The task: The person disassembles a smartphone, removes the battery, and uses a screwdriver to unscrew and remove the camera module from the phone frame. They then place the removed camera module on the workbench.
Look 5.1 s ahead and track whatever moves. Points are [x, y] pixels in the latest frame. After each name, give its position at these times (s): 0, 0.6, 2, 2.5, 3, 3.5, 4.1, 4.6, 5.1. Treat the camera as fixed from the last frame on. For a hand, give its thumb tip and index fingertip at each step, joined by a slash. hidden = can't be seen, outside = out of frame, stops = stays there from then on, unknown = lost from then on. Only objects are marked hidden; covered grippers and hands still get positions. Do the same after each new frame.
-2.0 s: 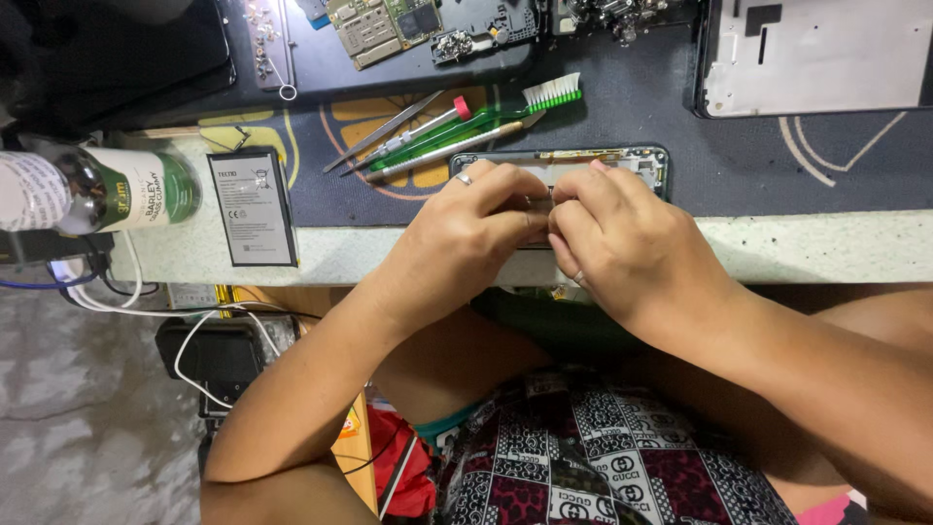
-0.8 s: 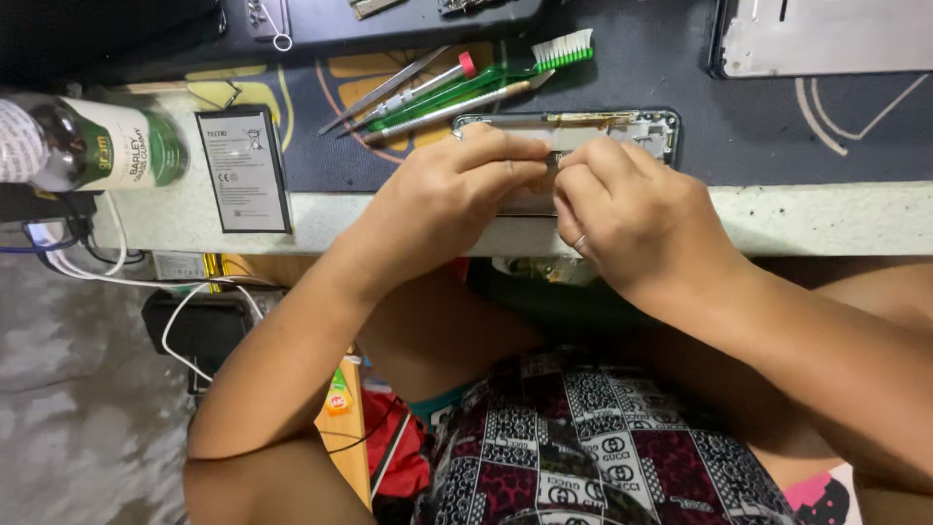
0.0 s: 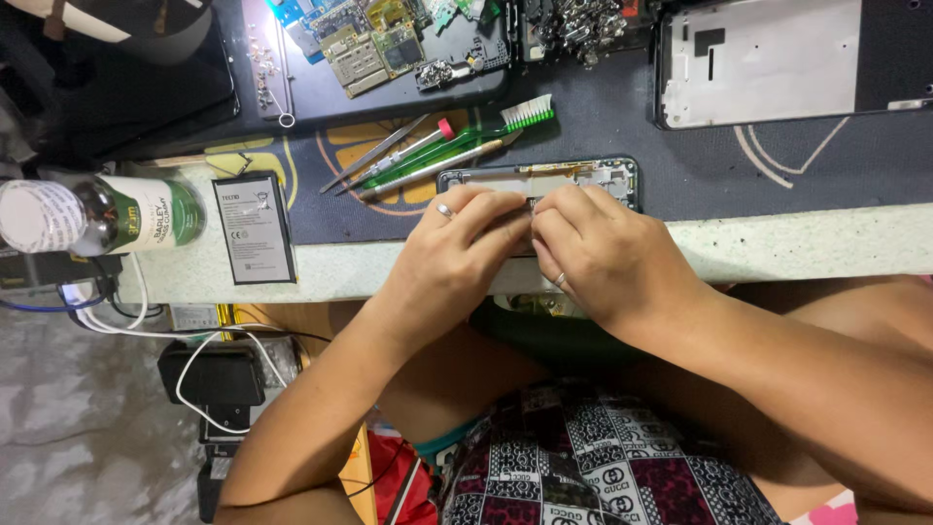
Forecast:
opened smartphone frame: [536, 201] [536, 198] [531, 214] [533, 223] [537, 213] [535, 211] [530, 212] [524, 220] [519, 220]
translucent plastic film: hidden hidden [529, 207] [535, 207] [585, 202] hidden hidden [538, 191] [531, 187]
left hand: [508, 252]/[526, 220] [520, 246]/[521, 221] [503, 220]/[513, 213] [548, 256]/[536, 195] [530, 226]/[526, 217] [532, 219]/[524, 211] [518, 190]/[510, 193] [519, 185]/[503, 190] [516, 180]/[501, 185]
right hand: [541, 245]/[550, 230] [550, 255]/[544, 227] [559, 216]/[560, 208] [571, 220]/[544, 201] [582, 191]/[583, 174] [554, 224]/[553, 207] [555, 186]/[555, 173] [587, 211]/[572, 193] [589, 214]/[560, 194]

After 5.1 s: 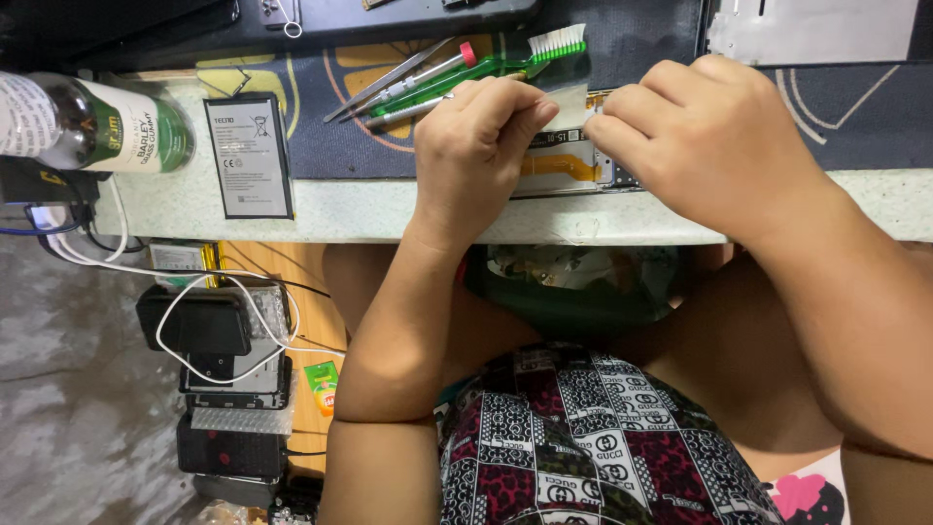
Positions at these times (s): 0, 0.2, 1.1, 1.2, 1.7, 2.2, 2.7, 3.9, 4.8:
opened smartphone frame: [551, 147] [549, 147] [548, 143] [548, 141] [546, 141] [563, 134] [570, 134] [559, 140] [615, 155]
translucent plastic film: [569, 108] [566, 105] [564, 105] [563, 103] [559, 105] [572, 126] [568, 126] hidden hidden
left hand: [553, 100]/[535, 105] [551, 100]/[533, 104] [548, 101]/[531, 108] [548, 98]/[531, 104] [544, 102]/[524, 107] [561, 147]/[548, 136] [560, 161]/[552, 156] [548, 194]/[514, 175] [521, 207]/[506, 179]
right hand: [629, 143]/[599, 119] [605, 129]/[594, 119] [748, 97]/[728, 87] [736, 163]/[718, 147] [594, 318]/[582, 305] [592, 233]/[579, 198] [597, 193]/[576, 113] [612, 199]/[586, 174] [579, 216]/[572, 168]

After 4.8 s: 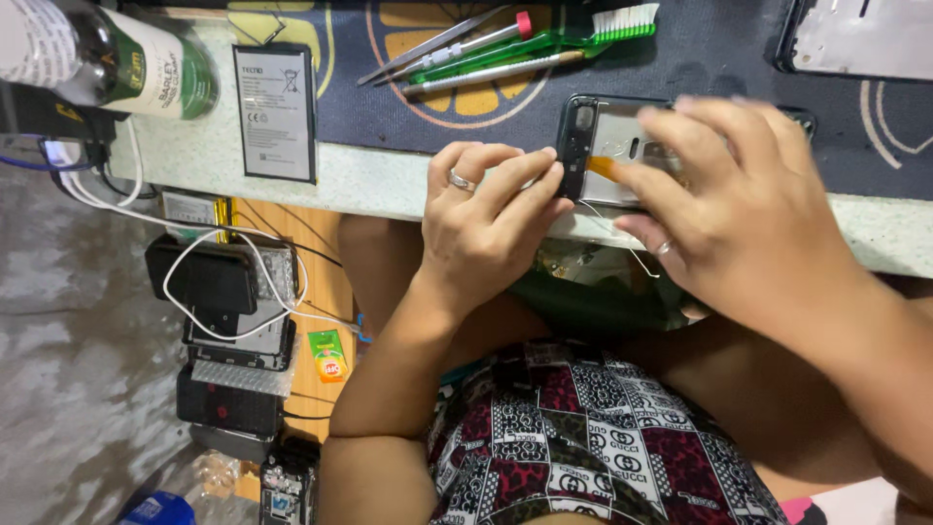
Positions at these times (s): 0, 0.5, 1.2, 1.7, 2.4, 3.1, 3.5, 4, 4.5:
opened smartphone frame: [682, 157] [688, 156] [687, 150] [697, 150] [705, 150] [714, 159] [715, 159] [701, 154] [701, 154]
silver screwdriver with red cap: [459, 50] [459, 50] [459, 50] [459, 50] [507, 18] [543, 28] [534, 19] [567, 70] [589, 69]
left hand: [566, 202]/[556, 170] [559, 202]/[545, 196] [449, 133]/[444, 119] [485, 45]/[486, 19] [484, 67]/[503, 16] [486, 63]/[520, 15] [482, 62]/[514, 1] [552, 86]/[530, 45] [566, 74]/[552, 45]
right hand: [629, 219]/[631, 166] [631, 217]/[616, 152] [625, 210]/[617, 149] [617, 203]/[625, 134] [624, 203]/[617, 110] [618, 206]/[598, 102] [614, 205]/[614, 82] [621, 207]/[633, 104] [623, 207]/[635, 103]

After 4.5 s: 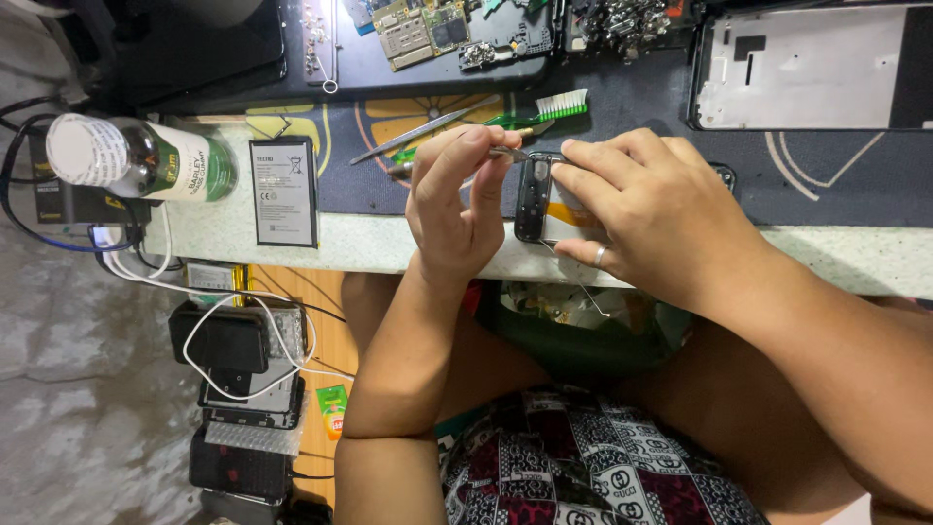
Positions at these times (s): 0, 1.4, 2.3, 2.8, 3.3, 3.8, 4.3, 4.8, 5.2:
silver screwdriver with red cap: [499, 150] [535, 126] [533, 140] [510, 134] [523, 130] [528, 128] [525, 131] [523, 130] [501, 127]
left hand: [502, 150]/[480, 133] [531, 138]/[532, 82] [550, 150]/[527, 108] [546, 144]/[509, 91] [547, 142]/[532, 105] [542, 141]/[535, 107] [540, 140]/[527, 96] [543, 145]/[516, 86] [530, 141]/[478, 86]
right hand: [570, 249]/[566, 167] [580, 254]/[573, 171] [577, 254]/[553, 166] [574, 257]/[560, 159] [573, 252]/[551, 175] [576, 246]/[555, 176] [572, 247]/[556, 172] [574, 256]/[559, 176] [575, 201]/[576, 152]

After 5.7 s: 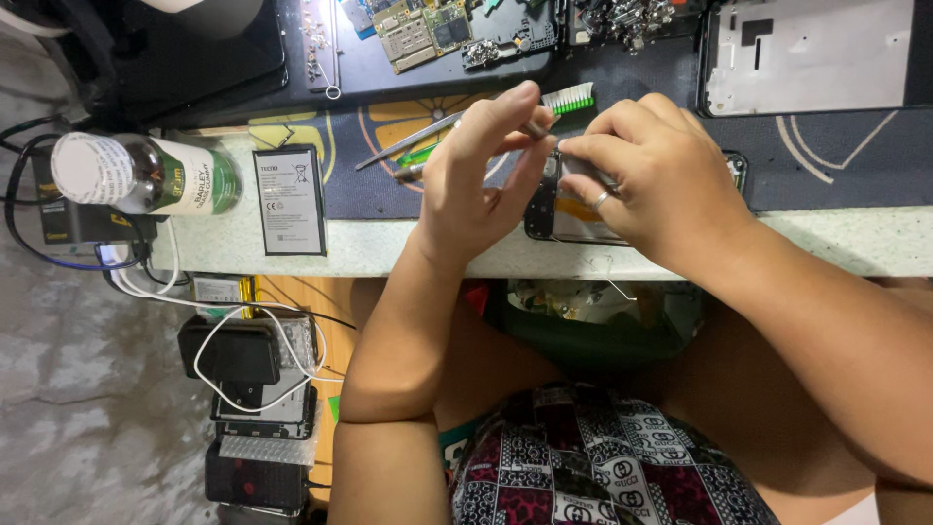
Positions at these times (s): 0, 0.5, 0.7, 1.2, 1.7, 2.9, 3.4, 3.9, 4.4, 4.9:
silver screwdriver with red cap: [535, 128] [540, 133] [544, 134] [559, 137] [543, 132] [562, 132] [556, 133] [554, 132] [544, 126] [525, 128]
left hand: [547, 139]/[517, 89] [551, 142]/[526, 96] [553, 141]/[532, 96] [552, 146]/[562, 101] [571, 139]/[543, 93] [572, 141]/[561, 97] [567, 143]/[555, 99] [560, 146]/[546, 95] [559, 135]/[535, 80] [550, 131]/[506, 82]

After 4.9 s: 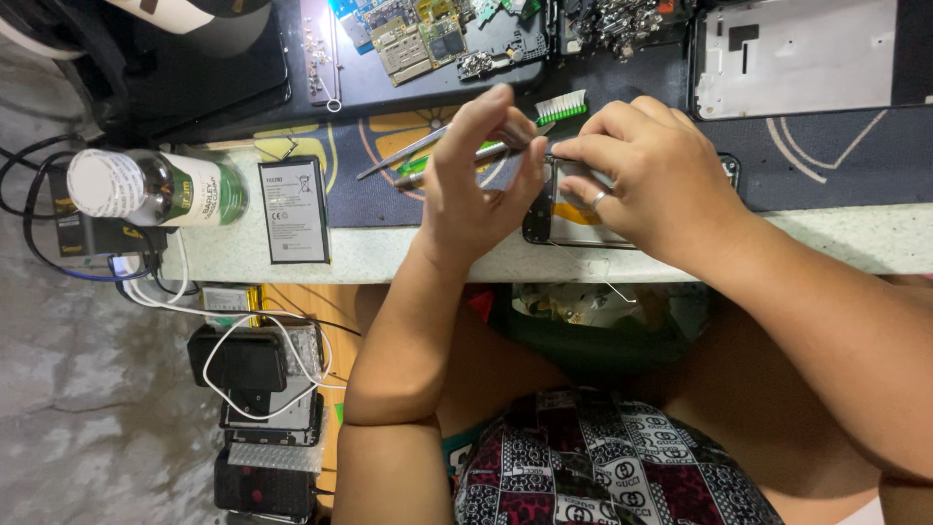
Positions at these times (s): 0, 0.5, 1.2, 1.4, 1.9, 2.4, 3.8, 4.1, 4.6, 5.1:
silver screwdriver with red cap: [513, 134] [500, 137] [493, 127] [492, 128] [463, 162] [450, 178] [434, 183] stops
left hand: [539, 137]/[490, 91] [526, 134]/[487, 94] [524, 131]/[469, 84] [520, 131]/[468, 86] [494, 160]/[416, 126] [467, 175]/[412, 171] [456, 178]/[380, 153] [460, 181]/[378, 151] [455, 183]/[372, 159] [457, 183]/[376, 161]
right hand: [565, 189]/[563, 152] [565, 189]/[560, 152] [565, 189]/[561, 156] [565, 189]/[561, 156] [545, 194]/[535, 167] [545, 188]/[544, 152] [546, 189]/[537, 173] [547, 185]/[536, 172] [538, 162]/[538, 162] [541, 164]/[535, 158]

